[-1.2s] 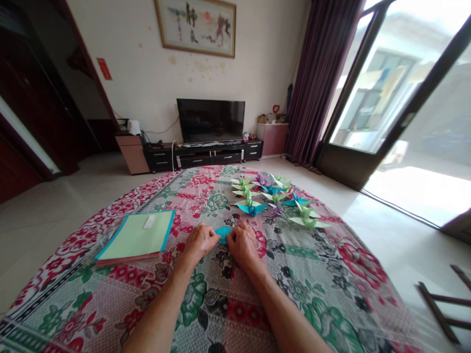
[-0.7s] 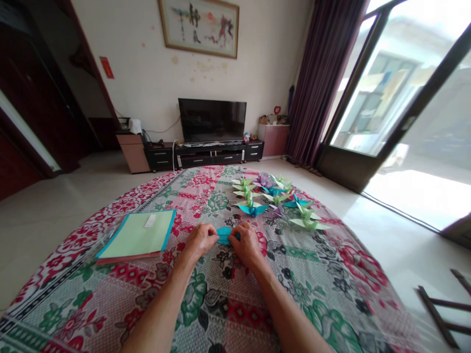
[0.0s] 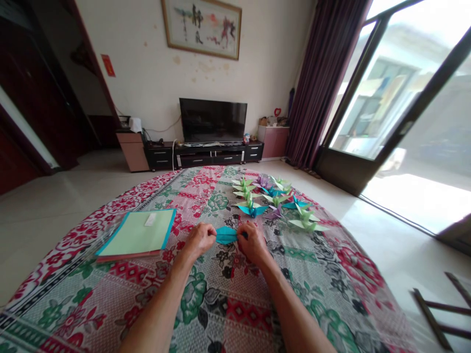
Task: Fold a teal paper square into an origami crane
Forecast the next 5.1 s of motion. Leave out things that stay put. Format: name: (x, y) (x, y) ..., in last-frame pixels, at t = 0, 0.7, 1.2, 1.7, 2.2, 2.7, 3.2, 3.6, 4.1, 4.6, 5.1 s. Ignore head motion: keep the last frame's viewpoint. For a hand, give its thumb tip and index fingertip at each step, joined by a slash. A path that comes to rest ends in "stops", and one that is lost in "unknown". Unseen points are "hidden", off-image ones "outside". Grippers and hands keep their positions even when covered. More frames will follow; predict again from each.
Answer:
teal folded origami paper: (226, 235) (224, 235) (224, 235) (224, 235) (222, 237) (219, 219) (226, 233) (225, 235) stops
left hand: (211, 237)/(214, 236) (210, 237)/(215, 236) (217, 231)/(217, 228) (216, 230)/(217, 226) (207, 220)/(209, 218) (222, 222)/(222, 223) (219, 235)/(222, 222) (214, 234)/(220, 234) (208, 230)/(216, 228) (211, 237)/(218, 236) (214, 238)/(222, 235)
right hand: (240, 235)/(237, 237) (236, 236)/(234, 234) (232, 231)/(231, 229) (234, 233)/(231, 229) (235, 235)/(229, 230) (223, 227)/(224, 226) (237, 226)/(235, 218) (237, 234)/(235, 230) (228, 243)/(221, 235) (227, 243)/(222, 237) (226, 238)/(224, 241)

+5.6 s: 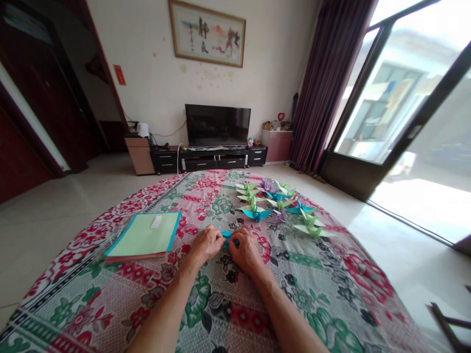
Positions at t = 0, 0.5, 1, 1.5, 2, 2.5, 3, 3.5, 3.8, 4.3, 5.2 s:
left hand: (222, 238)/(221, 244) (221, 237)/(219, 243) (221, 237)/(219, 243) (220, 237)/(219, 243) (221, 237)/(219, 243) (221, 238)/(219, 243) (222, 239)/(220, 242) (216, 237)/(218, 237) (211, 236)/(212, 235) (216, 241)/(215, 241) (217, 240)/(215, 240)
right hand: (232, 241)/(230, 245) (235, 239)/(232, 243) (248, 242)/(238, 244) (248, 243)/(238, 243) (249, 243)/(237, 244) (240, 241)/(235, 244) (234, 240)/(232, 238) (232, 242)/(221, 238) (231, 242)/(221, 237) (231, 242)/(221, 238) (227, 240)/(222, 240)

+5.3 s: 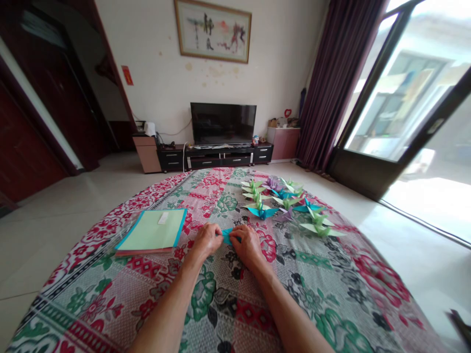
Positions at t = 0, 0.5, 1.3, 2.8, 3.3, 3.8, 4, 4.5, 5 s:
teal folded origami paper: (227, 235) (232, 237) (232, 236) (232, 222) (234, 233) (236, 233) (235, 234) stops
left hand: (220, 236)/(221, 236) (225, 238)/(222, 237) (225, 238)/(221, 235) (232, 224)/(232, 219) (226, 233)/(233, 225) (228, 242)/(233, 239) (226, 239)/(231, 239) (224, 235)/(232, 225) (228, 235)/(235, 231)
right hand: (232, 237)/(228, 237) (240, 238)/(234, 231) (242, 233)/(240, 232) (236, 237)/(230, 224) (249, 226)/(243, 219) (249, 230)/(244, 227) (245, 239)/(236, 231) (245, 239)/(238, 226) (246, 234)/(239, 226)

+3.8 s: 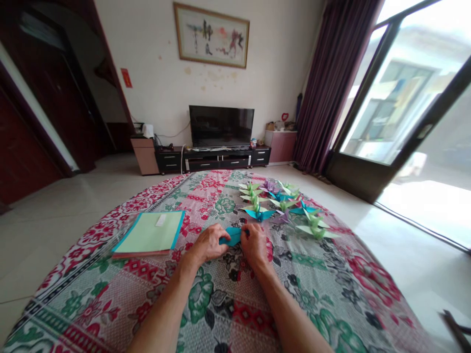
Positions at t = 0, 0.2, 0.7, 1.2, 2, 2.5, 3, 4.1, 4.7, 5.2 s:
left hand: (225, 243)/(230, 240) (223, 241)/(228, 241) (221, 237)/(229, 227) (225, 237)/(232, 233) (223, 234)/(227, 231) (226, 246)/(230, 243) (225, 244)/(227, 244) (220, 235)/(223, 245) (223, 236)/(222, 244) (227, 239)/(221, 245)
right hand: (246, 232)/(241, 229) (242, 240)/(234, 233) (242, 241)/(235, 228) (242, 236)/(236, 227) (240, 236)/(233, 235) (240, 236)/(234, 235) (234, 247)/(230, 246) (235, 238)/(234, 243) (234, 238)/(234, 243) (247, 237)/(239, 238)

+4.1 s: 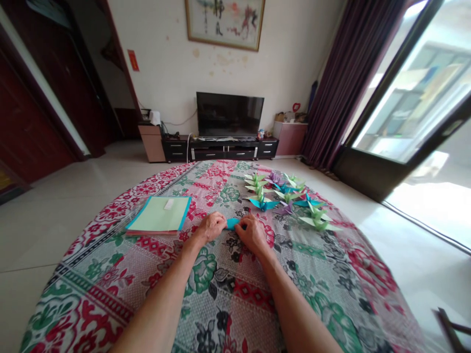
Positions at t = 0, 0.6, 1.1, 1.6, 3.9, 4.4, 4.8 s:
right hand: (239, 225)/(238, 229) (238, 225)/(238, 229) (251, 224)/(243, 225) (253, 229)/(244, 229) (234, 226)/(235, 228) (238, 226)/(237, 228) (240, 227)/(236, 227)

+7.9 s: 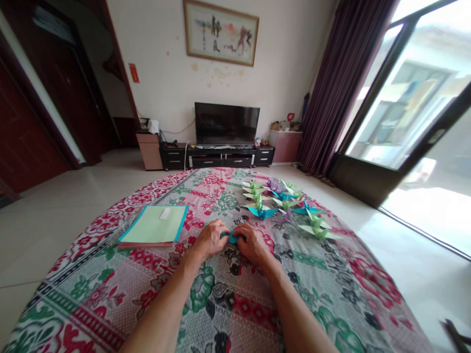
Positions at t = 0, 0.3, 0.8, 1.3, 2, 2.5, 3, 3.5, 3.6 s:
right hand: (241, 240)/(232, 238) (240, 242)/(233, 239) (239, 235)/(236, 239) (239, 234)/(237, 238) (240, 234)/(237, 237) (240, 235)/(237, 238) (240, 234)/(237, 238) (251, 232)/(242, 229) (253, 233)/(244, 233)

